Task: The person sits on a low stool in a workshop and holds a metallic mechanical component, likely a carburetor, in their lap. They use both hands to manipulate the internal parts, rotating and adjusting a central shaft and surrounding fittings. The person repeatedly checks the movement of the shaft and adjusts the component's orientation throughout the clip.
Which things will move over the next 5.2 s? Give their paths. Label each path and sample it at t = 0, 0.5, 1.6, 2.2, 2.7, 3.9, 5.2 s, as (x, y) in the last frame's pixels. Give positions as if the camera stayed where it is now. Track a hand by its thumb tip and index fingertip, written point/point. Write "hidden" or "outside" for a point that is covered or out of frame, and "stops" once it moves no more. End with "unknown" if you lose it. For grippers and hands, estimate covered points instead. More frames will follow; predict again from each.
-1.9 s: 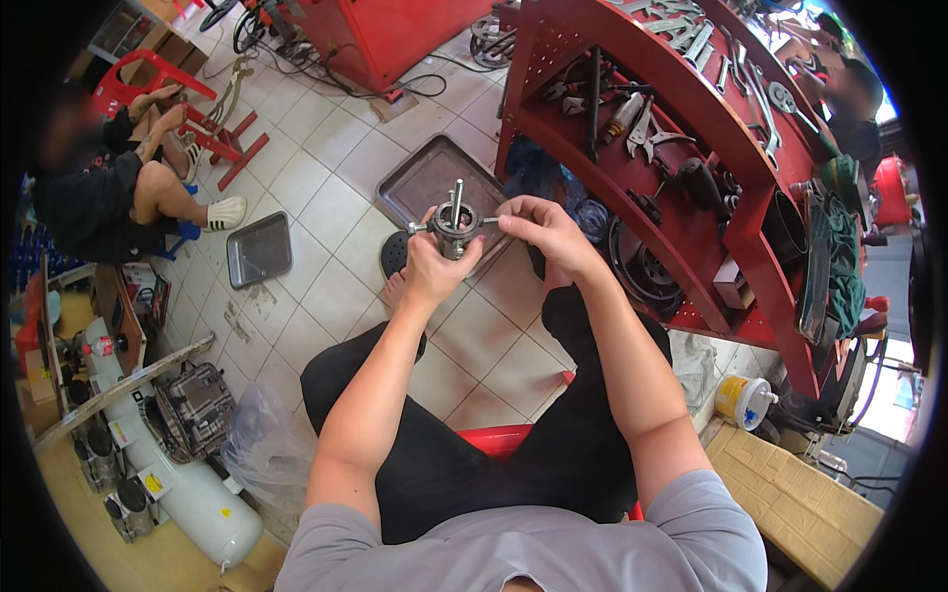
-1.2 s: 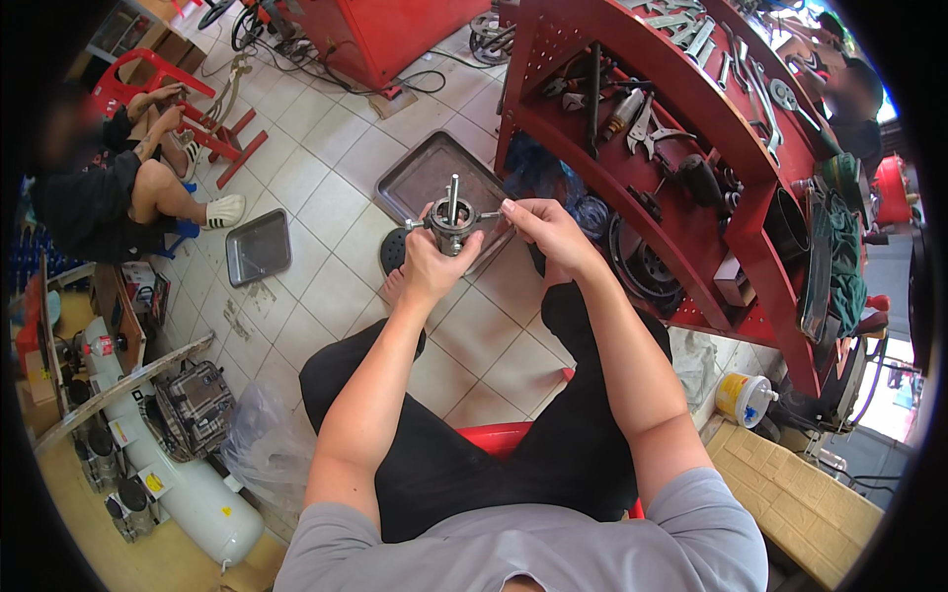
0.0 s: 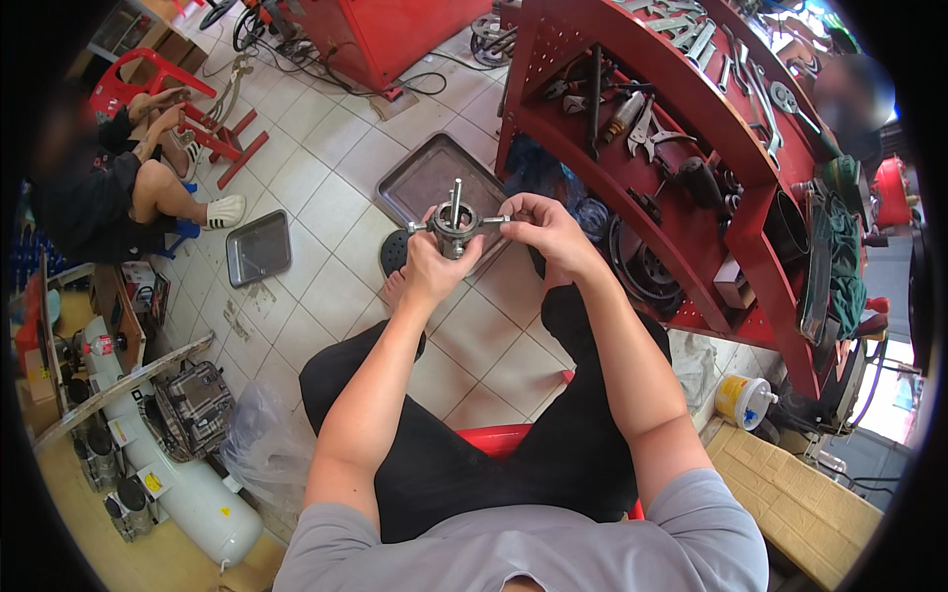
right hand: (500, 226)/(498, 223) (497, 223)/(498, 228) (499, 210)/(498, 226) (498, 211)/(494, 219) (500, 213)/(496, 221) (503, 201)/(499, 219) (499, 214)/(500, 217)

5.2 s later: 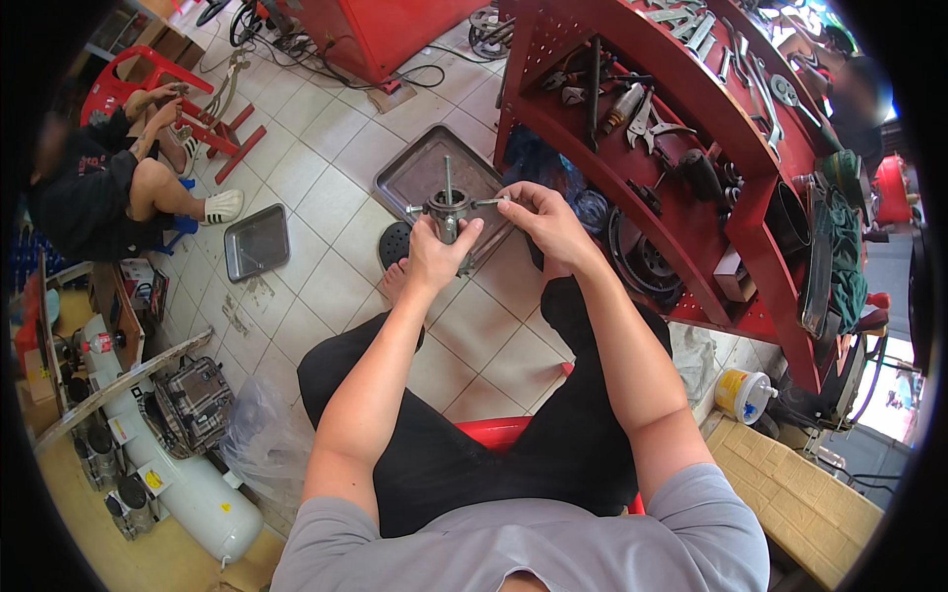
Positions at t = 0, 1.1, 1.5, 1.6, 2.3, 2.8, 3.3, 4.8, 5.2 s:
cylindrical metal shaft assembly: (447, 213) (448, 214) (444, 214) (445, 214) (448, 216) (447, 217) (449, 216) (443, 222) (415, 221)
long steel bolt: (490, 201) (490, 203) (487, 201) (488, 203) (490, 205) (489, 200) (490, 199) (512, 227) (500, 273)
long steel bolt: (413, 209) (414, 211) (412, 209) (411, 208) (414, 208) (415, 206) (416, 206) (412, 213) (384, 220)
left hand: (478, 223)/(464, 229) (478, 225)/(462, 229) (476, 223)/(464, 225) (477, 224)/(462, 223) (479, 225)/(461, 221) (479, 221)/(462, 219) (477, 222)/(465, 220) (469, 221)/(462, 224) (442, 206)/(439, 215)
right hand: (498, 205)/(498, 208) (501, 198)/(502, 211) (499, 200)/(502, 209) (499, 200)/(502, 209) (500, 202)/(506, 214) (500, 200)/(507, 197) (500, 204)/(507, 198) (511, 204)/(495, 214) (489, 257)/(479, 263)

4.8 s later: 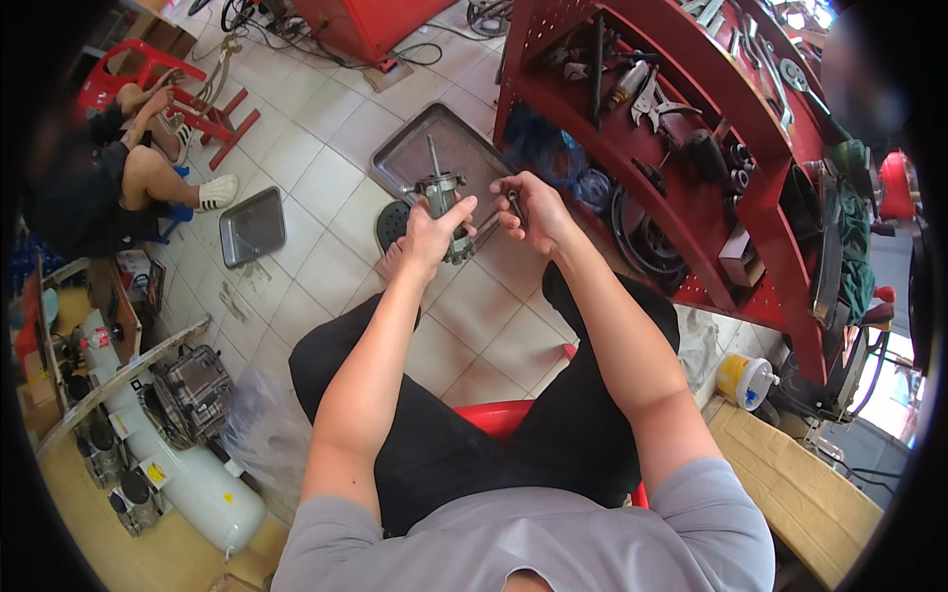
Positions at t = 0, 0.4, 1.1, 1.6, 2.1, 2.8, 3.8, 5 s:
cylindrical metal shaft assembly: (441, 198) (413, 198) (385, 206) (389, 201) (469, 183) (507, 227) (515, 224) (517, 222)
long steel bolt: (514, 204) (501, 251) hidden hidden hidden hidden hidden hidden
long steel bolt: (409, 189) (381, 198) (357, 209) (360, 203) (437, 188) (472, 237) (480, 234) (479, 231)
left hand: (469, 197)/(461, 201) (440, 182)/(437, 192) (407, 191)/(405, 196) (414, 187)/(411, 195) (488, 197)/(488, 176) (466, 248)/(459, 233) (468, 235)/(467, 230) (463, 232)/(467, 236)
right hand: (512, 180)/(496, 190) (490, 235)/(479, 241) (466, 241)/(462, 236) (476, 221)/(471, 219) (481, 170)/(470, 159) (515, 233)/(507, 220) (526, 231)/(515, 213) (527, 221)/(520, 221)

